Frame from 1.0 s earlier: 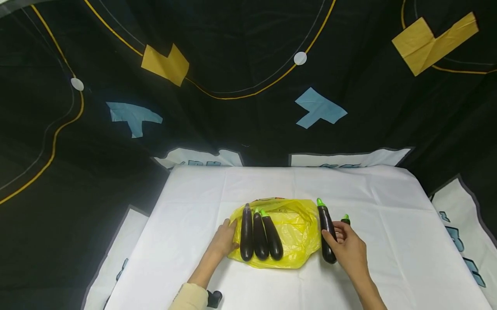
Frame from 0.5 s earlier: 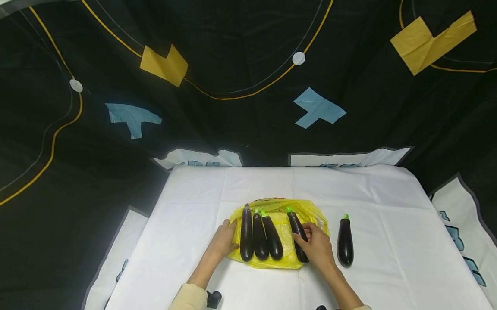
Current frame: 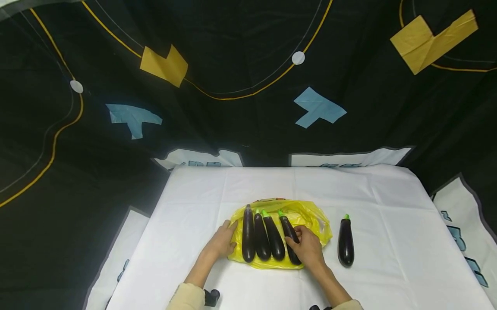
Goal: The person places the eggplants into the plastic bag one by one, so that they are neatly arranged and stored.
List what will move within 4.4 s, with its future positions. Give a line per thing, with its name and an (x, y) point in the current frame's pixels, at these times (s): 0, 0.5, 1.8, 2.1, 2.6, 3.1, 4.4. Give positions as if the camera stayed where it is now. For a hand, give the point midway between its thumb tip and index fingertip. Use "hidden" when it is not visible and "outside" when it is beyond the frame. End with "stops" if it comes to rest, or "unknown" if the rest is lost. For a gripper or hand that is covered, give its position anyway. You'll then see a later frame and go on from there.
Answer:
right hand: (283, 233) (279, 234) (277, 236) (277, 236) (278, 234) (281, 229) (347, 238)

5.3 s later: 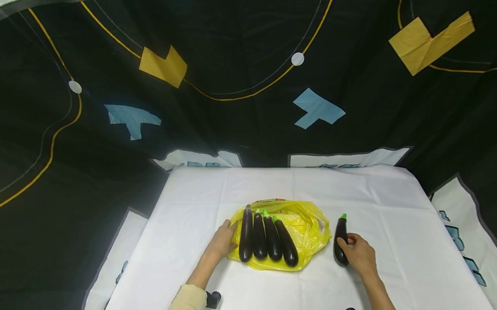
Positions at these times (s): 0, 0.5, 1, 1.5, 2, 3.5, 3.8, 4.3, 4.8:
dark purple eggplant with green stem: (341, 240) (344, 241) (340, 234) (315, 231) (301, 237) stops
right hand: (337, 236) (340, 237) (335, 228) (309, 227) (295, 237) stops

